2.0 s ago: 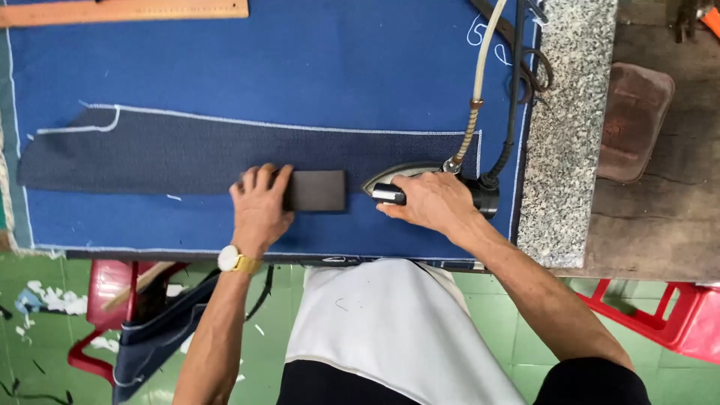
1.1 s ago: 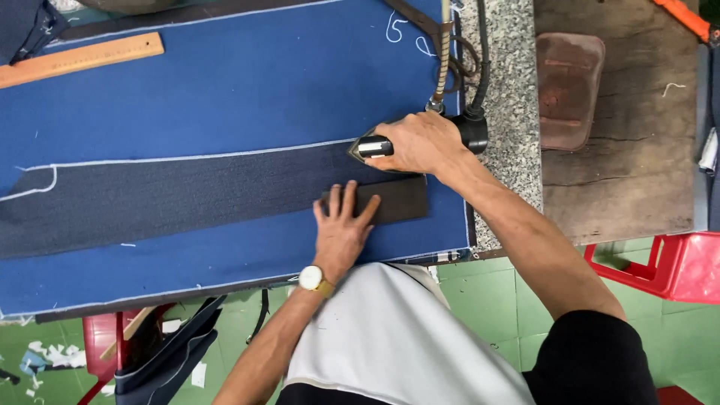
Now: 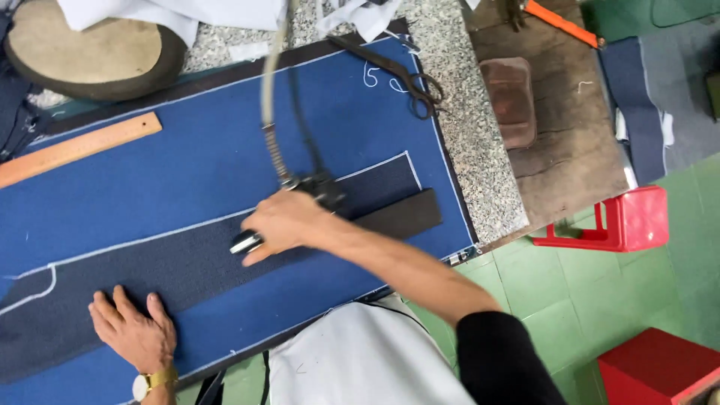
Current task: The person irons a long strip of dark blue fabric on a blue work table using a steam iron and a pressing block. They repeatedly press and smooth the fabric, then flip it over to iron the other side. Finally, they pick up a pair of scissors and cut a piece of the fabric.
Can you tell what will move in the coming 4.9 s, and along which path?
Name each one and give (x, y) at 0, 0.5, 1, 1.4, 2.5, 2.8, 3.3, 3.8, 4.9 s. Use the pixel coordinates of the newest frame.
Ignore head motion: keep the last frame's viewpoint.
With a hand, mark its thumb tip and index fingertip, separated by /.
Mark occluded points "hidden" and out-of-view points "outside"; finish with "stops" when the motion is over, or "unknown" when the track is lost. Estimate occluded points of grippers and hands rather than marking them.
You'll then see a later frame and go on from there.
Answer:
steam iron with black handle and hose: (290, 214) (297, 217) (376, 187) (261, 232) (96, 281) (208, 254) (391, 169) (367, 170) (98, 276)
left hand: (150, 294)/(118, 289) (148, 299)/(115, 292) (149, 297)/(112, 294) (138, 302)/(103, 296) (84, 329)/(48, 331) (85, 328)/(64, 329) (97, 325)/(73, 323) (93, 328)/(66, 327) (88, 332)/(58, 333)
right hand: (245, 267)/(252, 234) (255, 258)/(264, 240) (345, 208)/(358, 191) (219, 269)/(232, 242) (34, 337)/(75, 302) (163, 297)/(184, 271) (359, 197)/(347, 182) (335, 208)/(335, 184) (38, 333)/(78, 295)

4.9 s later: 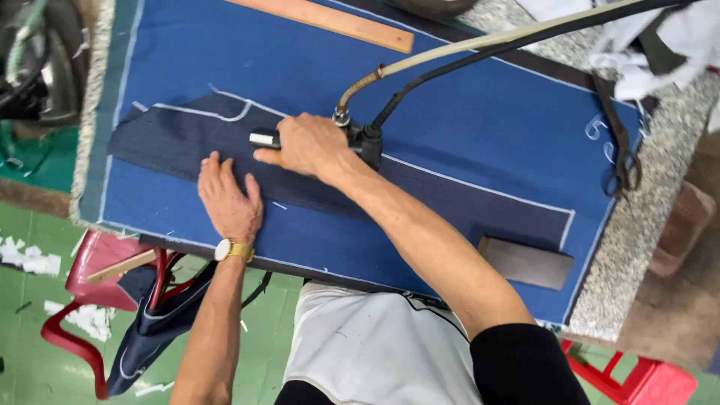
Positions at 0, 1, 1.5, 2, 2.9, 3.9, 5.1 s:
steam iron with black handle and hose: (318, 143) (605, 237) (602, 238) (562, 232) (445, 228) (597, 263) (320, 177)
dark rectangular pressing block: (525, 263) (525, 263) (507, 258) (285, 199) (281, 197) (285, 197) (193, 175)
left hand: (249, 175)/(230, 159) (507, 287)/(501, 249) (476, 274)/(502, 237) (258, 212)/(275, 174) (254, 215)/(266, 165) (258, 214)/(270, 170) (202, 189)/(175, 153)
right hand: (259, 157)/(288, 145) (574, 211)/(587, 218) (579, 218)/(595, 226) (515, 232)/(531, 226) (404, 208)/(427, 200) (585, 225)/(605, 253) (268, 163)/(294, 161)

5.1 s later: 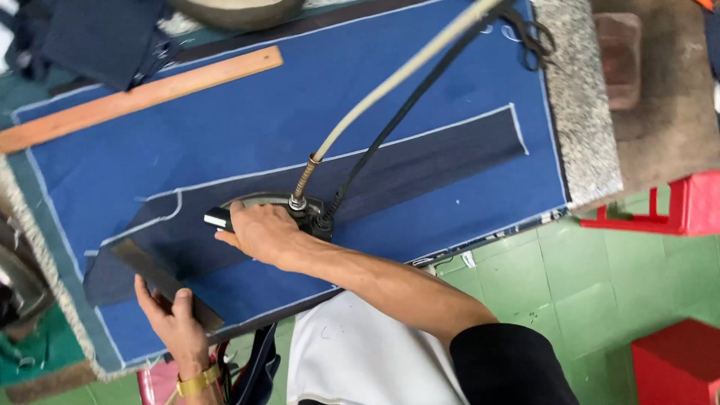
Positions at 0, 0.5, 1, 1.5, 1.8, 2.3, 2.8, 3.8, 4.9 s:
steam iron with black handle and hose: (272, 218) (434, 176) (527, 142) (518, 156) (431, 190) (326, 227) (438, 194) (422, 205) (508, 167)
dark rectangular pressing block: (167, 285) (239, 215) (246, 215) (242, 211) (241, 214) (240, 211) (320, 219) (269, 249) (272, 248)
left hand: (181, 291)/(140, 276) (267, 227)/(230, 207) (273, 226)/(235, 203) (271, 230)/(232, 204) (271, 224)/(229, 205) (270, 217)/(228, 205) (320, 242)/(320, 215) (273, 273)/(261, 229) (274, 268)/(266, 227)
right hand: (218, 236)/(242, 219) (395, 149)/(412, 155) (516, 107)/(528, 115) (481, 163)/(488, 147) (384, 227)/(393, 207) (286, 267)/(305, 245) (394, 230)/(398, 210) (379, 246)/(389, 220) (475, 199)/(479, 186)

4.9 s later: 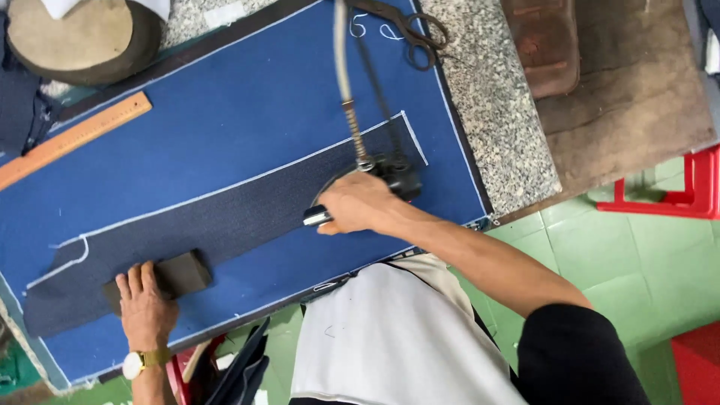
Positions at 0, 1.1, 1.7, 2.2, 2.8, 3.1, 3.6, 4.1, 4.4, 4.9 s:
steam iron with black handle and hose: (364, 191) (433, 167) (422, 171) (418, 181) (350, 208) (366, 198) (471, 160) (506, 158) (482, 176) (271, 224)
dark rectangular pressing block: (158, 283) (309, 214) (300, 216) (310, 217) (235, 270) (247, 261) (356, 202) (393, 176) (384, 189) (126, 282)
left hand: (161, 302)/(149, 264) (309, 239)/(301, 193) (303, 218)/(301, 192) (311, 242)/(300, 196) (245, 290)/(218, 253) (262, 282)/(233, 242) (355, 225)/(351, 182) (398, 202)/(406, 163) (395, 215)/(400, 179) (155, 284)/(108, 280)
right hand: (320, 231)/(334, 214) (387, 193)/(405, 182) (381, 199)/(400, 187) (369, 216)/(387, 198) (307, 254)/(336, 228) (318, 233)/(343, 221) (420, 160)/(433, 157) (458, 142)/(485, 149) (435, 161)/(474, 167) (226, 243)/(253, 217)

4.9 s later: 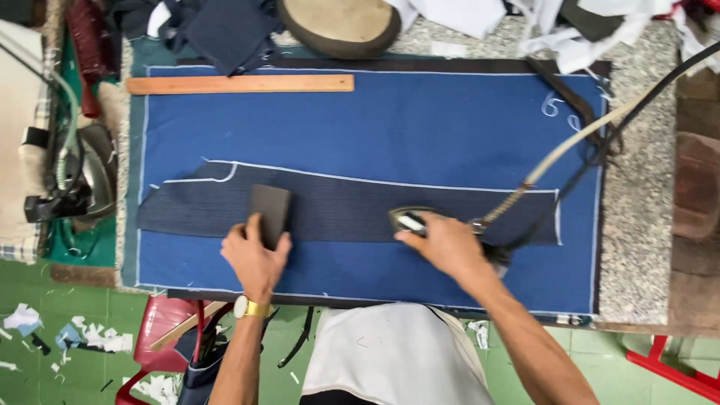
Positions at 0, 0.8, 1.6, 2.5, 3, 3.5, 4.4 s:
steam iron with black handle and hose: (443, 236) (308, 183) (549, 219) (503, 223) (316, 209) (393, 219) (586, 223)
dark rectangular pressing block: (267, 223) (225, 219) (231, 223) (225, 224) (223, 223) (225, 221) (229, 220)
left hand: (283, 236)/(258, 215) (248, 227)/(213, 215) (251, 228)/(217, 218) (247, 230)/(213, 219) (243, 235)/(210, 215) stops
right hand: (401, 235)/(419, 222) (253, 180)/(283, 186) (536, 176)/(545, 206) (470, 204)/(486, 215) (263, 210)/(294, 196) (349, 206)/(370, 199) (579, 178)/(594, 197)

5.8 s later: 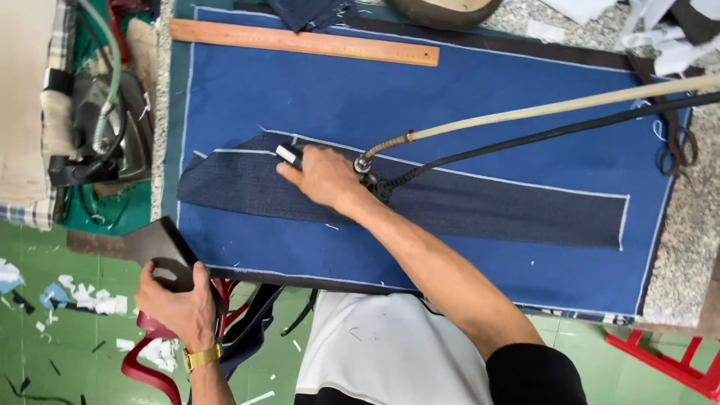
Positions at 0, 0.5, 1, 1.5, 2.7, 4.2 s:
steam iron with black handle and hose: (332, 174) (448, 212) (597, 234) (660, 238) (694, 240) (701, 244)
dark rectangular pressing block: (172, 262) (330, 186) (352, 188) (400, 214) (563, 227) (573, 228)
left hand: (198, 265)/(152, 265) (346, 209)/(326, 178) (367, 207)/(344, 169) (418, 221)/(387, 192) (581, 238)/(556, 201) (595, 237)/(569, 198)
right hand: (277, 168)/(302, 174) (412, 189)/(431, 198) (580, 196)/(586, 206) (646, 202)/(650, 215) (674, 214)/(677, 215) (689, 215)/(685, 222)

